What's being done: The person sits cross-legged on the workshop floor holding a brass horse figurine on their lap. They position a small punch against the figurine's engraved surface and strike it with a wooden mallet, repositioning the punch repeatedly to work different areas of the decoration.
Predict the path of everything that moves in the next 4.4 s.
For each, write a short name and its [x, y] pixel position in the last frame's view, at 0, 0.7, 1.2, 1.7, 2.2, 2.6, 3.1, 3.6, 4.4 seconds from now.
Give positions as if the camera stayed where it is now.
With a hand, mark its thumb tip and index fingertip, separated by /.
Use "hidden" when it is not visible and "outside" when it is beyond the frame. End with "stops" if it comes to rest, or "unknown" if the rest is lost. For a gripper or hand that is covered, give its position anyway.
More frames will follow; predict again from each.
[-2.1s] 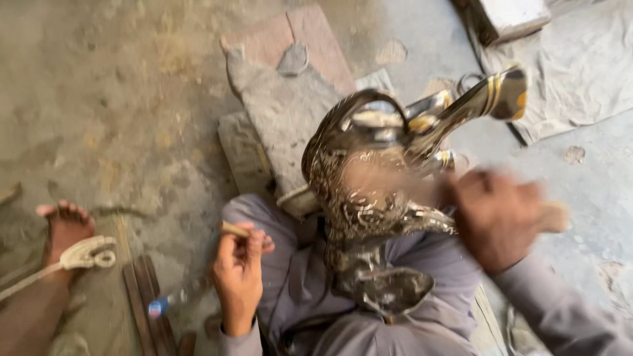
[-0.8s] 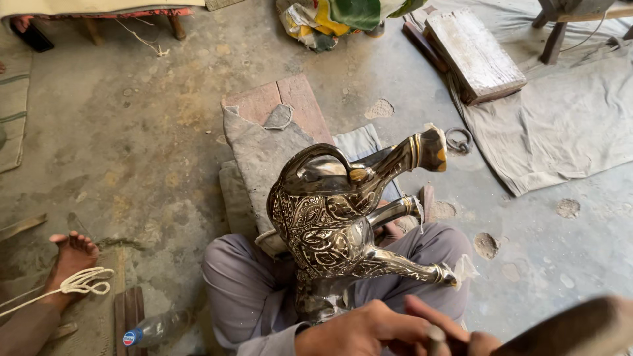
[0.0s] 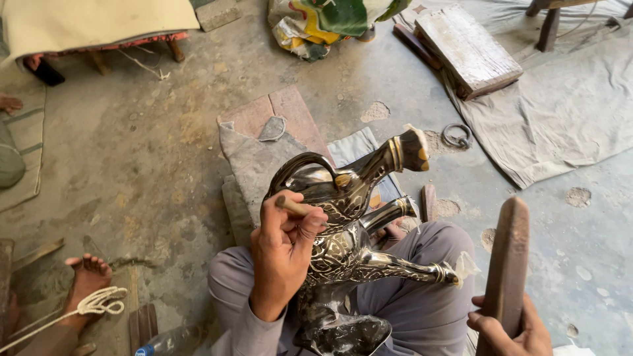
wooden mallet stick: [504, 287] [504, 274] [512, 278] [514, 277] [468, 275] [491, 285] [477, 285] [499, 260] [402, 270]
small metal punch: [299, 209] [379, 217] [387, 226] [390, 225] [390, 225] [391, 225] [391, 225] [306, 213] [307, 239]
left hand: [321, 215]/[304, 194] [370, 234]/[386, 210] [372, 238]/[381, 219] [372, 237]/[381, 220] [371, 236]/[386, 219] [370, 236]/[385, 218] [370, 235]/[388, 218] [334, 219]/[320, 206] [337, 247]/[322, 225]
right hand: [477, 316]/[495, 289] [470, 300]/[509, 266] [459, 287]/[505, 262] [455, 294]/[504, 265] [455, 297]/[489, 266] [457, 300]/[486, 270] [458, 308]/[496, 272] [495, 291]/[519, 251] [430, 250]/[391, 206]

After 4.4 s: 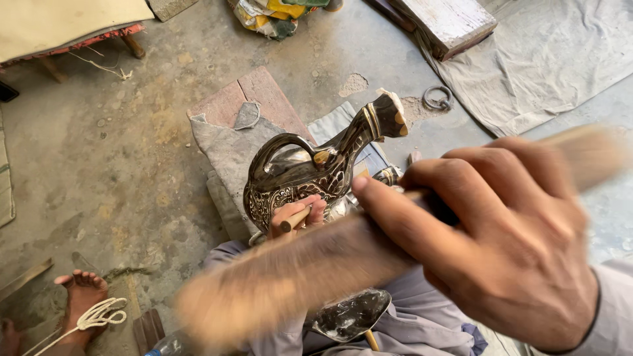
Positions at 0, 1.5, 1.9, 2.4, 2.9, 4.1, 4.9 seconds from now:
wooden mallet stick: [386, 232] [348, 181] [341, 186] [346, 181] [355, 176] [385, 179] [406, 188]
small metal punch: [296, 219] hidden hidden hidden hidden hidden [238, 194]
left hand: [327, 223]/[309, 203] [321, 208]/[301, 200] [314, 206]/[305, 197] [316, 206]/[305, 194] [312, 198]/[299, 188] [300, 202]/[291, 193] [270, 190]/[256, 184]
right hand: [413, 209]/[367, 169] [399, 151]/[364, 126] [389, 156]/[349, 114] [407, 157]/[361, 118] [414, 150]/[380, 122] [422, 157]/[392, 127] [455, 192]/[437, 145]

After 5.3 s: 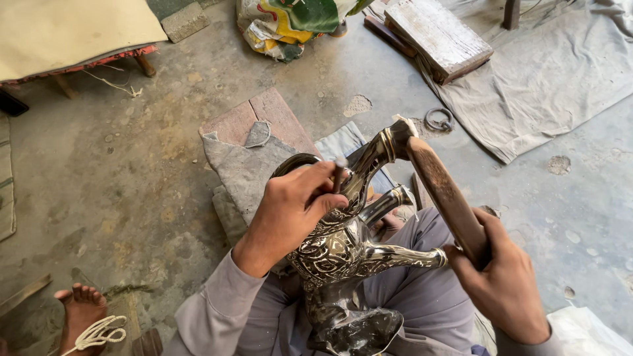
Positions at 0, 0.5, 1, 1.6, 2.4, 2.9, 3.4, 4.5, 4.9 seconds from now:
wooden mallet stick: [457, 213] [435, 221] [504, 208] [463, 207] [502, 215] [462, 230] [493, 235] [452, 198] [481, 172]
small metal punch: [338, 176] [366, 190] [370, 187] [373, 185] [376, 185] [377, 185] [372, 185] [358, 176] [360, 174]
left hand: [347, 198]/[338, 170] [352, 205]/[364, 179] [355, 204]/[365, 183] [353, 202]/[367, 181] [357, 203]/[369, 183] [356, 203]/[370, 183] [356, 205]/[372, 183] [350, 199]/[353, 169] [347, 194]/[354, 169]
right hand: [453, 249]/[473, 211] [454, 247]/[450, 201] [483, 233]/[507, 191] [481, 236]/[491, 188] [473, 252]/[506, 203] [480, 269]/[499, 212] [471, 268]/[503, 228] [472, 218]/[466, 173] [470, 206]/[480, 159]

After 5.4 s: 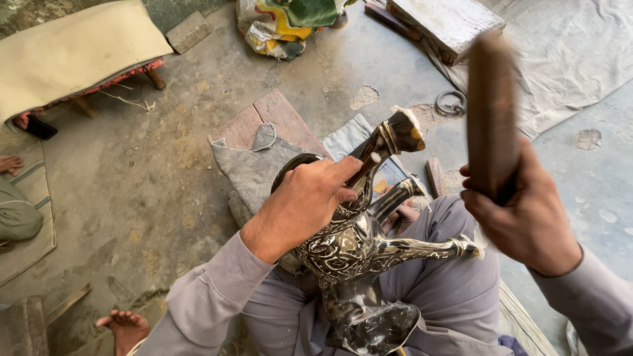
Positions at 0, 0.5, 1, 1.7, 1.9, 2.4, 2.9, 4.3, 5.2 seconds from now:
wooden mallet stick: [493, 133] [459, 172] [479, 160] [514, 184] [466, 211] [471, 160] [485, 132] [450, 179] [543, 255]
small metal punch: [364, 169] [360, 176] [367, 169] [374, 184] [368, 176] [351, 168] [355, 167] [355, 177] [229, 234]
left hand: [347, 188]/[353, 168] [344, 191]/[355, 169] [344, 187]/[357, 167] [350, 194]/[372, 179] [351, 193]/[359, 174] [347, 193]/[345, 166] [346, 192]/[344, 169] [336, 190]/[350, 167] [255, 241]/[245, 231]
right hand: [475, 193]/[480, 136] [480, 191]/[475, 147] [476, 192]/[481, 148] [476, 218]/[493, 184] [477, 236]/[482, 198] [454, 202]/[458, 158] [465, 186]/[471, 139] [475, 199]/[469, 161] [522, 291]/[540, 261]

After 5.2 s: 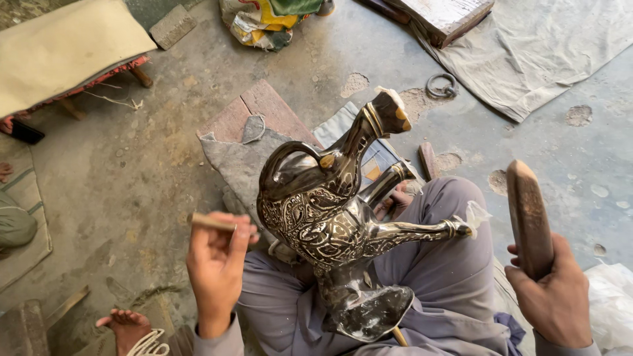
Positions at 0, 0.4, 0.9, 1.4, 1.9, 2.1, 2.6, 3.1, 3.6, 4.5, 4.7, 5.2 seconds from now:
wooden mallet stick: [531, 229] [543, 236] [526, 177] [325, 85] [227, 95] [225, 94] [238, 81] [262, 95] [254, 92] [240, 88] [236, 98] [261, 104]
small metal punch: [218, 223] [235, 300] [224, 264] [200, 185] [214, 170] stops
left hand: [244, 230]/[233, 221] [251, 300]/[240, 293] [239, 267]/[233, 256] [216, 193]/[208, 180] [226, 182]/[224, 168] [229, 181]/[226, 167] [226, 180]/[224, 168] [228, 181]/[230, 175] stops
right hand: [511, 265]/[529, 235] [515, 277]/[536, 254] [506, 215]/[518, 185] [349, 151]/[343, 97] [248, 90]/[225, 67] [247, 87]/[234, 67] [270, 90]/[264, 76] [282, 90]/[260, 75] [282, 86]/[258, 75] [264, 89]/[249, 73] [258, 94]/[240, 76] [284, 90]/[281, 83]

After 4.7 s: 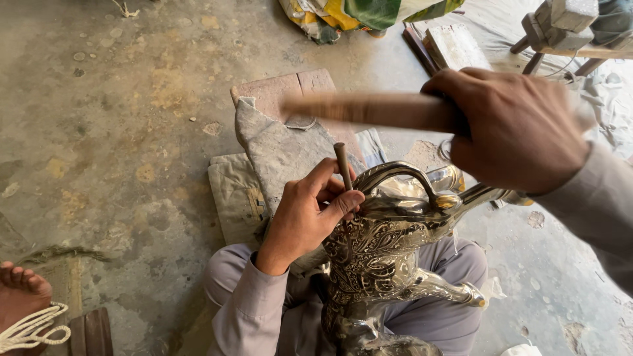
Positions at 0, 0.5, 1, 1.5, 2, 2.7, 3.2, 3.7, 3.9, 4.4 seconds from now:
wooden mallet stick: [420, 113] [424, 127] [389, 98] [308, 113] [404, 102] [543, 139] [468, 159] [477, 153] [522, 100] [487, 151]
small metal punch: [345, 172] [346, 172] [314, 187] [319, 184] [321, 177] [356, 177] [361, 183] stops
left hand: [363, 194]/[351, 181] [361, 194]/[352, 180] [338, 188]/[326, 185] [342, 188]/[331, 188] [344, 189]/[333, 180] [365, 204]/[364, 181] [369, 211]/[364, 190] stops
right hand: [461, 125]/[444, 96] [478, 131]/[463, 120] [437, 104]/[412, 76] [338, 80]/[355, 84] [439, 97]/[426, 88] [555, 186]/[574, 130] [505, 182]/[504, 127] [519, 184]/[519, 130] [509, 184]/[527, 130] [524, 187]/[517, 126]

